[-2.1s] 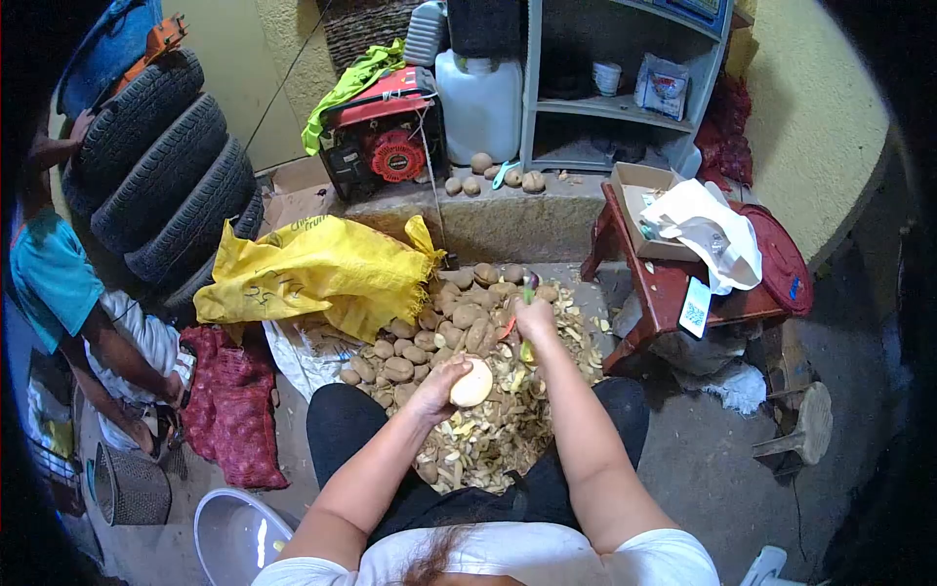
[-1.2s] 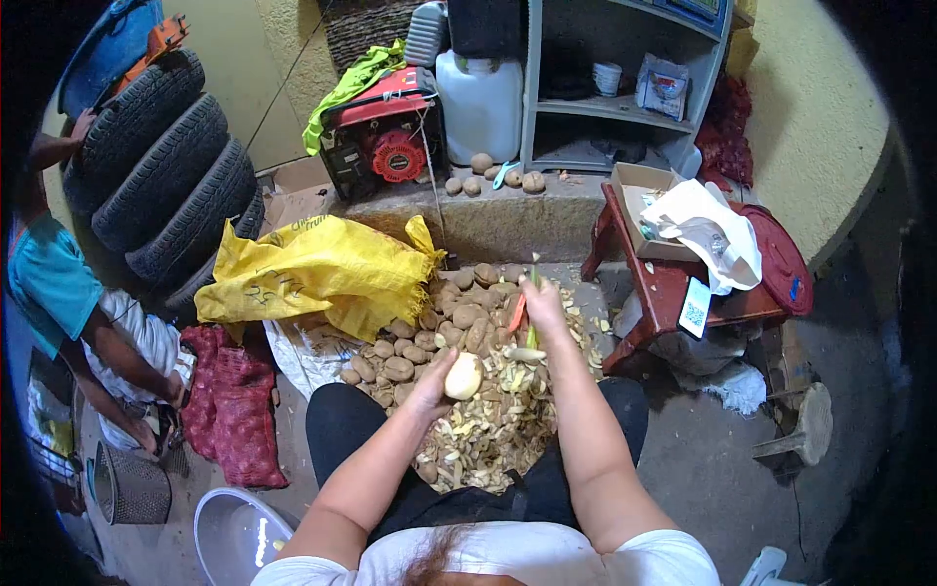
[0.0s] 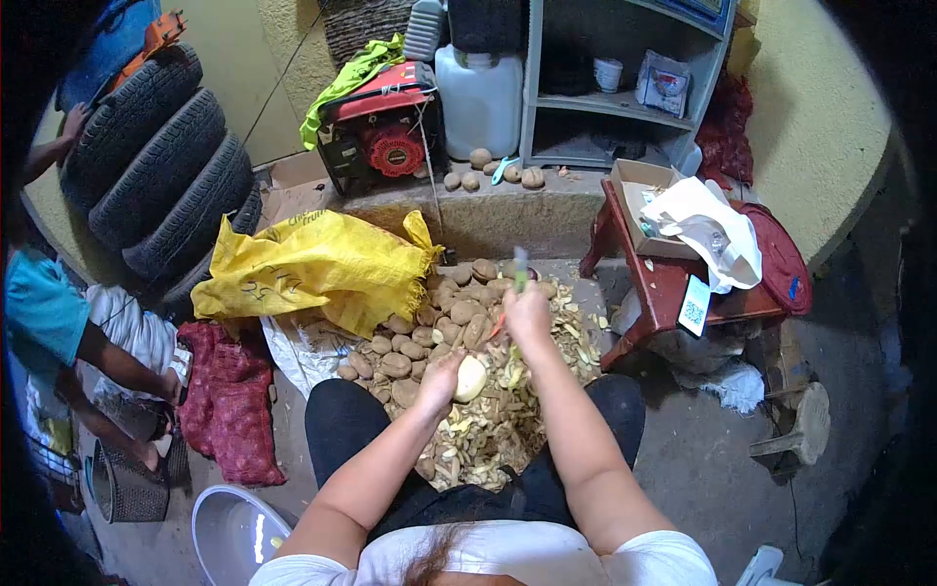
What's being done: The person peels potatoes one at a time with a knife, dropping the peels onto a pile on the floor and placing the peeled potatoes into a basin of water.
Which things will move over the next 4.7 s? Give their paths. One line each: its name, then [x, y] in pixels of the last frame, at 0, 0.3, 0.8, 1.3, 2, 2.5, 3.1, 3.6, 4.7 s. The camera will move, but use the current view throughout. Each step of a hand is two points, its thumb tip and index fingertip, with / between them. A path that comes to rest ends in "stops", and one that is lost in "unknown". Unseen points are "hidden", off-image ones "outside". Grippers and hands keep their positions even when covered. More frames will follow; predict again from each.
large potato, mostly peeled: [470, 378] [463, 367] [468, 370] [468, 370] [470, 372] [473, 373] [466, 368] [452, 345] [436, 334]
green-handled knife bunched with orange and yellow peelers: [518, 305] [518, 308] [543, 299] [496, 313] [536, 310] [500, 313] [530, 304] [517, 325] [501, 364]
left hand: [459, 351]/[470, 359] [450, 347]/[466, 352] [455, 347]/[465, 354] [452, 340]/[475, 351] [461, 348]/[479, 360] [454, 347]/[475, 359] [453, 347]/[470, 353] [429, 330]/[451, 324] [418, 321]/[440, 318]
right hand: [511, 289]/[520, 295] [508, 289]/[516, 294] [533, 279]/[543, 287] [484, 299]/[498, 306] [529, 286]/[535, 298] [491, 296]/[503, 302] [522, 280]/[531, 286] [508, 295]/[512, 309] [490, 356]/[497, 349]

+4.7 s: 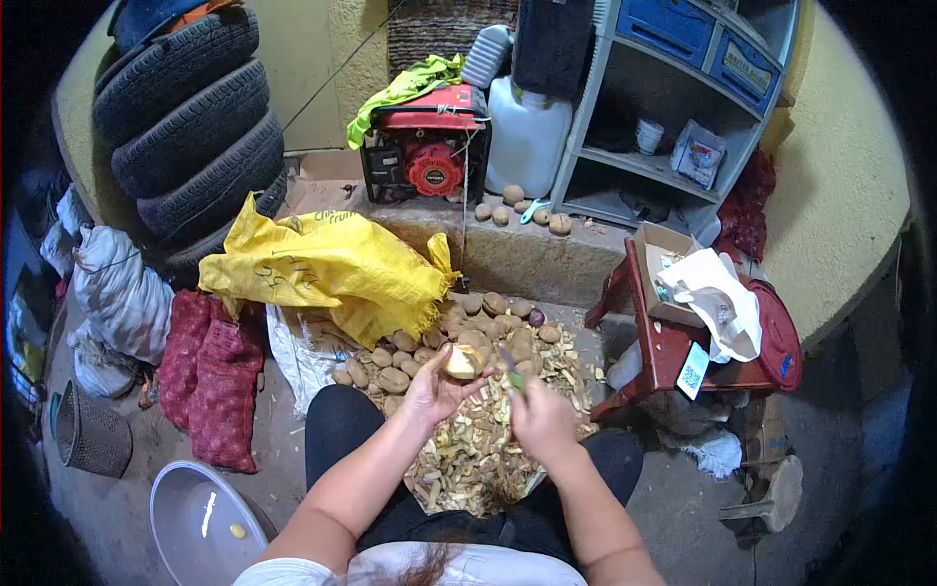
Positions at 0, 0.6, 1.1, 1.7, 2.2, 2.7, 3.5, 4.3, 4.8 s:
large potato, mostly peeled: [463, 362] [454, 352] [449, 349] [450, 353] [454, 354] [457, 355] [452, 357] [458, 357] [461, 357]
green-handled knife bunched with orange and yellow peelers: [526, 401] [491, 388] [487, 390] [493, 391] [493, 393] [490, 398] [508, 402] [504, 391] [489, 397]
left hand: [449, 347]/[468, 348] [461, 358]/[457, 336] [469, 366]/[448, 332] [446, 356]/[451, 333] [449, 363]/[459, 334] [450, 367]/[465, 337] [455, 353]/[457, 343] [441, 342]/[458, 342] [443, 342]/[460, 343]
right hand: [517, 393]/[524, 387] [485, 383]/[486, 364] [484, 388]/[485, 374] [488, 376]/[488, 372] [487, 378]/[494, 384] [483, 388]/[486, 387] [500, 369]/[494, 376] [497, 378]/[506, 380] [481, 390]/[488, 392]

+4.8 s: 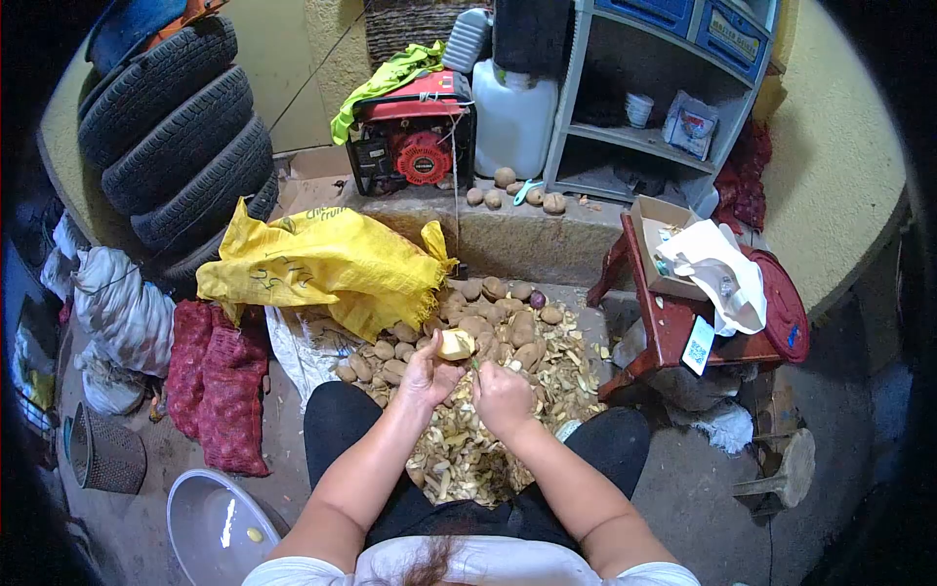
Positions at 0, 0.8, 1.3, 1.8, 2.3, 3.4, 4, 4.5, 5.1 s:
large potato, mostly peeled: [455, 344] [447, 350] [447, 355] [445, 354] [445, 360] stops
left hand: [436, 330]/[454, 330] [430, 333]/[444, 333] [428, 326]/[446, 333] [424, 331]/[442, 335] [428, 337]/[445, 343] [425, 340]/[447, 345] [423, 338]/[442, 342] stops

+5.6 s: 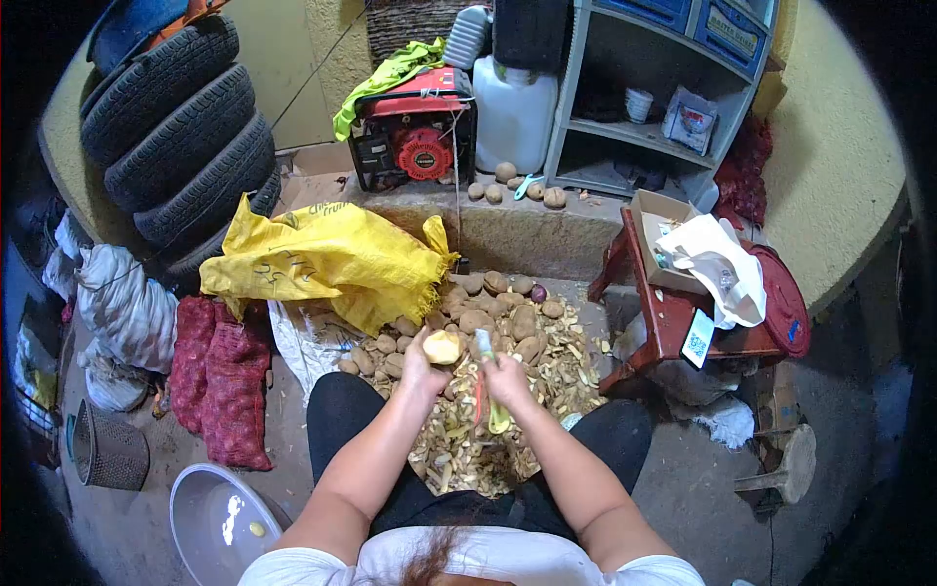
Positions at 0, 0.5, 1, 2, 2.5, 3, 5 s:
large potato, mostly peeled: [442, 347] [434, 349] hidden hidden [227, 500] [227, 500] hidden
green-handled knife bunched with orange and yellow peelers: [490, 378] [493, 372] [494, 374] [487, 387] [501, 395] [492, 393] [534, 336]
left hand: [423, 326]/[442, 327] [418, 322]/[439, 326] [356, 247]/[380, 225] [216, 525]/[194, 513] [139, 293]/[127, 296] [206, 231]/[190, 233] [355, 235]/[351, 234]
right hand: [483, 358]/[485, 365] [487, 354]/[493, 357] [484, 360]/[495, 364] [473, 375]/[485, 375] [491, 385]/[503, 386] [483, 386]/[493, 385] [526, 322]/[531, 323]

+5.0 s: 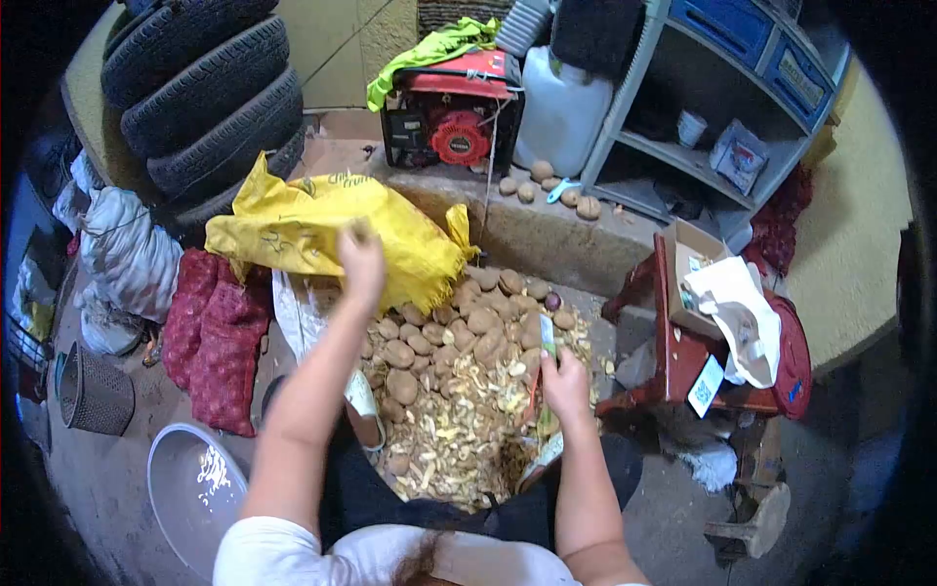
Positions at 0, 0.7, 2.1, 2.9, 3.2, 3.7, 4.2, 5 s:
green-handled knife bunched with orange and yellow peelers: [549, 369] [528, 375] [535, 373] [533, 335] [519, 336] [530, 347] [525, 348] [557, 342]
large brown potato: hidden [397, 344] [452, 347] [470, 382] [473, 385] [479, 404] [475, 402] [472, 384]
left hand: [372, 226]/[369, 223] [410, 361]/[411, 346] [459, 308]/[465, 311] [457, 351]/[477, 361] [464, 357]/[474, 361] [484, 377]/[491, 379] [474, 372]/[483, 377] [462, 360]/[483, 372]
right hand: [545, 354]/[549, 353] [522, 358]/[517, 360] [534, 353]/[530, 355] [521, 323]/[530, 328] [508, 327]/[521, 334] [523, 334]/[528, 341] [521, 335]/[523, 341] [553, 323]/[558, 332]

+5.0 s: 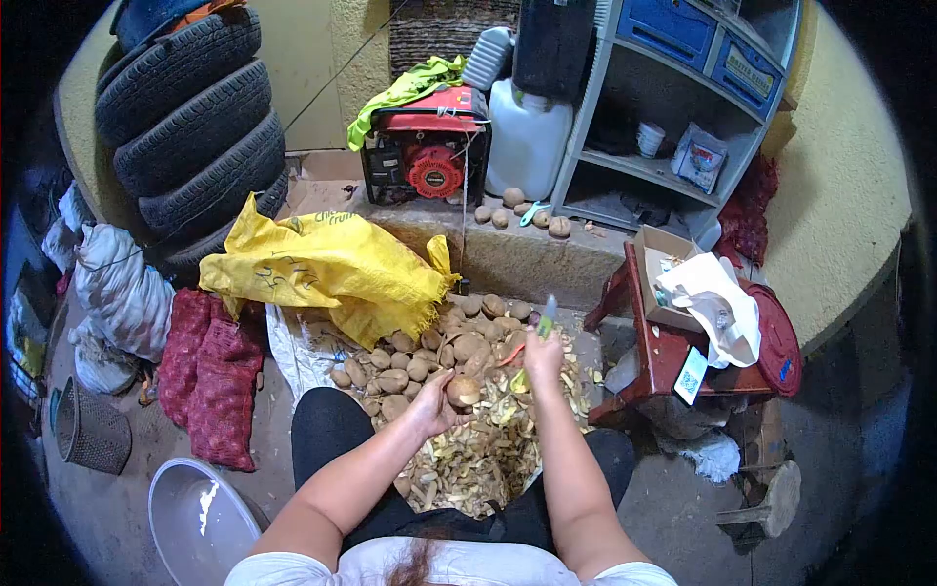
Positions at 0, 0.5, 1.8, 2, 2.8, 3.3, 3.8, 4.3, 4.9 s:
green-handled knife bunched with orange and yellow peelers: [537, 344] [512, 350] [512, 348] [517, 351] [530, 349] [532, 350] [530, 352] [554, 352] [557, 348]
large brown potato: [463, 391] [472, 403] [477, 410] [481, 408] [471, 394] [476, 396] [482, 400] [484, 412] [486, 412]
left hand: [452, 369]/[472, 380] [462, 375]/[477, 381] [486, 423]/[483, 390] [482, 427]/[481, 394] [478, 407]/[472, 377] [480, 416]/[476, 378] [482, 410]/[482, 381] [479, 430]/[491, 394] [484, 434]/[494, 397]
right hand: [531, 327]/[538, 336] [505, 341]/[514, 348] [502, 339]/[513, 343] [510, 341]/[517, 347] [525, 331]/[531, 339] [527, 335]/[533, 342] [521, 338]/[527, 347] [550, 338]/[552, 343] [556, 333]/[562, 342]

